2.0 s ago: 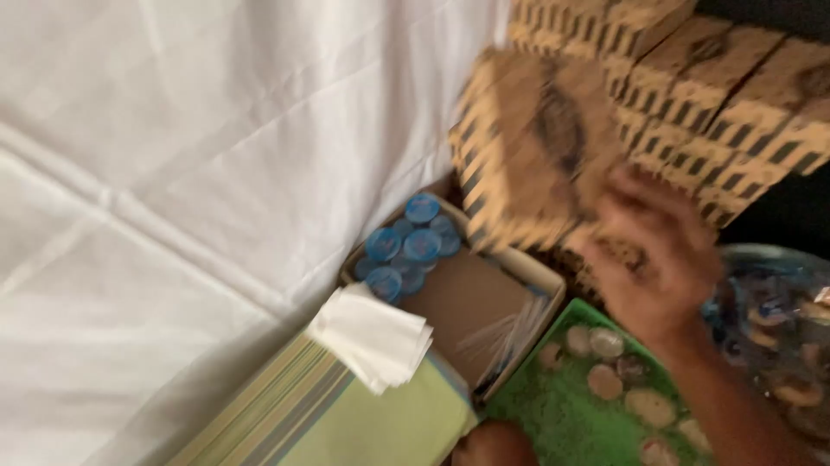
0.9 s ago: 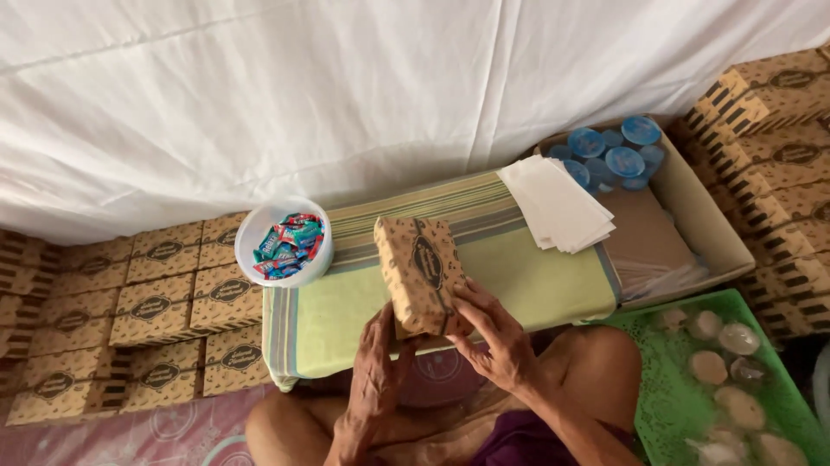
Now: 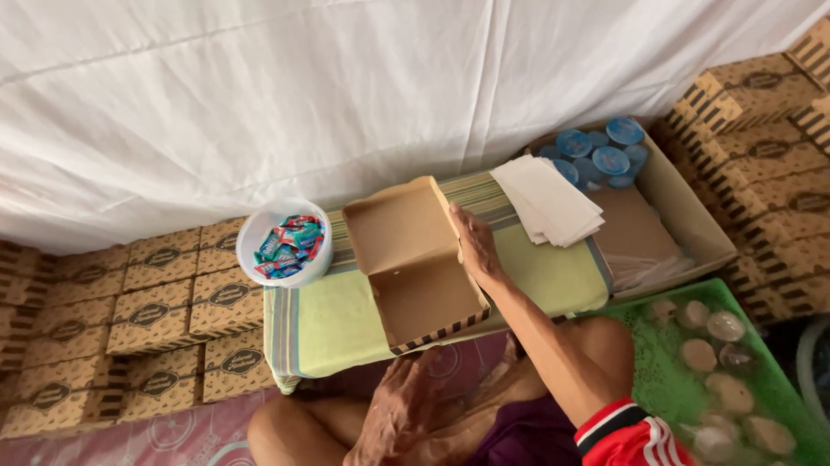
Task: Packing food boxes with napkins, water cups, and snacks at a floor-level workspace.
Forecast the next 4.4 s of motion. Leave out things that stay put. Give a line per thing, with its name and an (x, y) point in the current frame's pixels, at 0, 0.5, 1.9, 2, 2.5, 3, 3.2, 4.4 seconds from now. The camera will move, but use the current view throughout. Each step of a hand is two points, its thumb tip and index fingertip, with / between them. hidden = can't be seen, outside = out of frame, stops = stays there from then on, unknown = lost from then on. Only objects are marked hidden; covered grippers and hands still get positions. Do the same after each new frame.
patterned brown cardboard snack box: (414, 265) (404, 252) stops
white paper napkin: hidden (538, 192) (458, 305) (460, 304) (433, 331) (431, 332) (429, 340) (435, 327)
left hand: (434, 386)/(432, 353) (337, 324)/(338, 313) (430, 345)/(432, 313) (426, 340)/(433, 330) (424, 341)/(430, 327) (405, 347)/(414, 336) (396, 354)/(406, 344) (425, 357)/(435, 344)
right hand: (456, 210)/(448, 220) (542, 208)/(554, 196) (528, 298)/(526, 292) (526, 300)/(522, 296) (491, 342)/(482, 360) (472, 342)/(463, 327) (476, 334)/(467, 323) (450, 360)/(456, 341)

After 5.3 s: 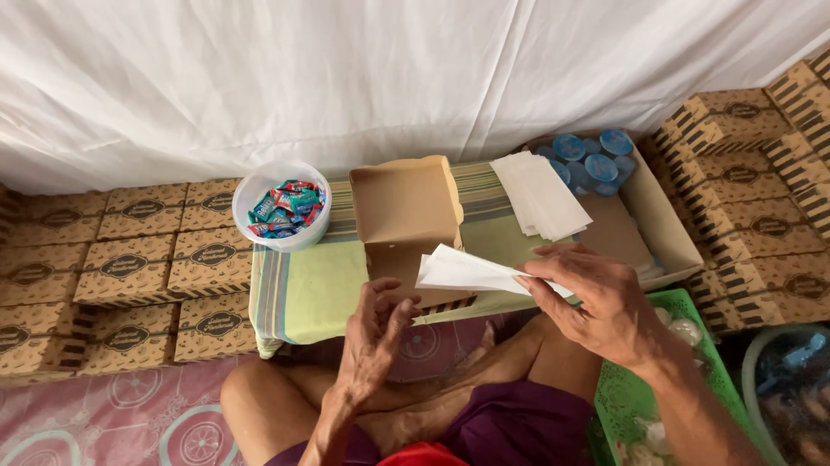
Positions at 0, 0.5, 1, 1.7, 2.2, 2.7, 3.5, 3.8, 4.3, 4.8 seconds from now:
white paper napkin: (482, 274) (465, 289) (428, 314) (424, 323) (422, 310) (421, 273) (422, 265) (423, 267) (417, 269) (415, 271)
left hand: (409, 306)/(398, 285) (415, 317)/(404, 266) (357, 291)/(398, 273) (382, 313)/(378, 280) (381, 298)/(377, 263) (385, 267)/(374, 244) (390, 253)/(388, 256) (389, 256)/(383, 258) (385, 261)/(374, 268) (383, 264)/(373, 266)
right hand: (527, 286)/(526, 274) (515, 278)/(511, 261) (468, 331)/(458, 322) (479, 333)/(478, 291) (462, 297)/(465, 269) (457, 254)/(464, 234) (451, 258)/(450, 249) (450, 256)/(454, 251) (444, 259)/(451, 251) (431, 283)/(433, 263)

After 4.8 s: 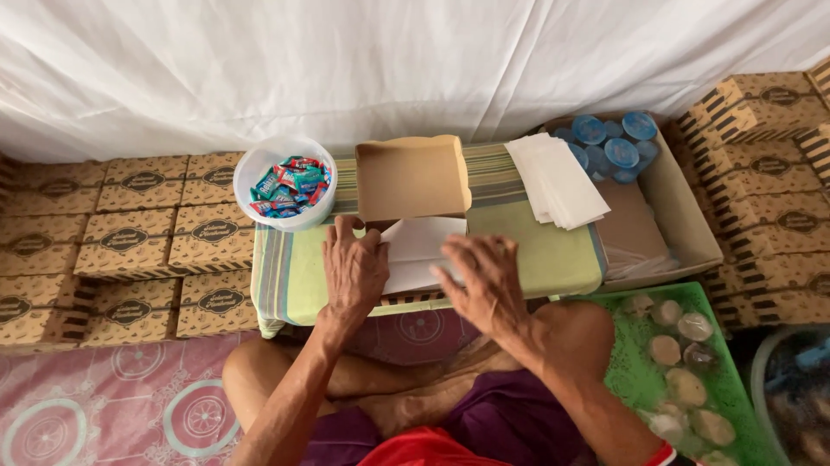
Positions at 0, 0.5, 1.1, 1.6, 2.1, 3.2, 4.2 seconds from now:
white paper napkin: (420, 255) (423, 256) (418, 256) (409, 256) (409, 258) (399, 263) (414, 254)
left hand: (387, 247)/(377, 248) (388, 246)/(377, 253) (390, 249)/(379, 233) (416, 305)/(404, 298) (420, 279)/(399, 274) (359, 258)/(375, 233) (358, 254)/(361, 239)
right hand: (437, 268)/(440, 248) (419, 303)/(419, 288) (425, 294)/(424, 279) (430, 260)/(426, 257) (435, 264)/(432, 260) (406, 271)/(396, 268) (387, 310)/(396, 290)

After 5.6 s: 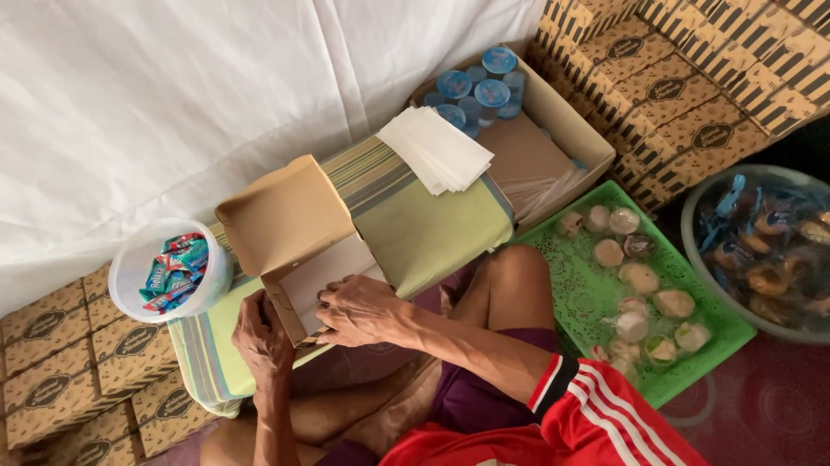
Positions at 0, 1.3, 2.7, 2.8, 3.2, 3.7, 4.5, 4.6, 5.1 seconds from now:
clear water cup with blue lid: (449, 120) (449, 120) (469, 120) (487, 129) (538, 145) (451, 196) (356, 250) (354, 253) (349, 264)
right hand: (318, 338)/(338, 314) (483, 138)/(480, 136) (483, 144)/(469, 108) (496, 146)/(490, 109) (546, 150)/(559, 120) (468, 199)/(467, 156) (356, 279)/(340, 214) (351, 284)/(337, 218) (344, 297)/(329, 238)

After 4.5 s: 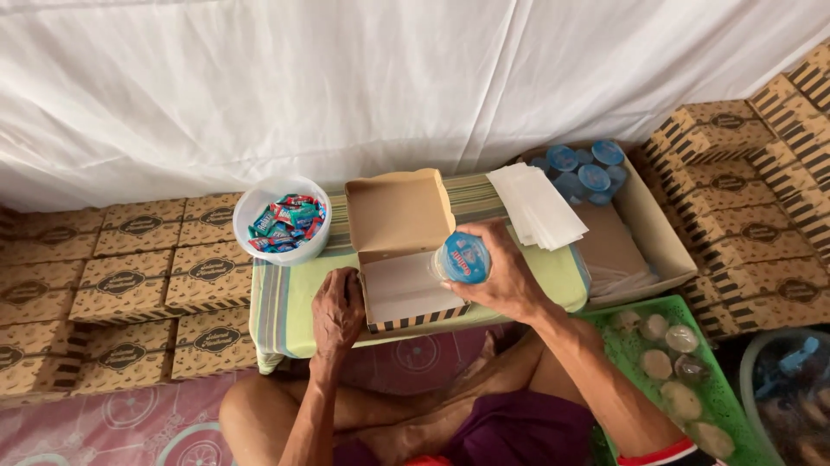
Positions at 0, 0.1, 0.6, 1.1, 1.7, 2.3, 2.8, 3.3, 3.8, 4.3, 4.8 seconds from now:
clear water cup with blue lid: (458, 260) (454, 262) (443, 271) (436, 273) (417, 276) (443, 284) (439, 282) stops
left hand: (353, 275)/(359, 273) (354, 274)/(359, 274) (352, 275)/(357, 274) (417, 285)/(400, 249) (413, 286)/(394, 248) (448, 302)/(444, 257) (442, 302)/(442, 261) (444, 304)/(440, 253) (326, 255)/(328, 254) (343, 274)/(342, 271) (338, 275)/(338, 272)
right hand: (452, 285)/(459, 225) (445, 288)/(455, 228) (430, 297)/(440, 242) (415, 295)/(447, 242) (450, 330)/(465, 300) unknown

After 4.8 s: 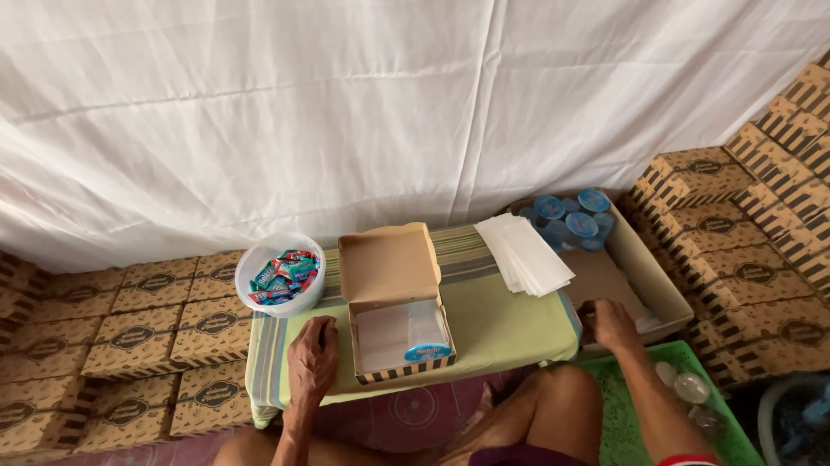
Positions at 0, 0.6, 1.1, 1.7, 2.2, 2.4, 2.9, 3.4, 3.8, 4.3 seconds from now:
thin wrapped drinking straw: hidden (638, 287) (467, 314) (442, 317) (444, 321) hidden hidden hidden hidden hidden
right hand: (589, 318)/(582, 317) (640, 278)/(645, 275) (461, 300)/(457, 273) (440, 310)/(427, 289) (444, 311)/(432, 280) (442, 310)/(442, 270) (437, 300)/(455, 274) (469, 303)/(470, 303) stops

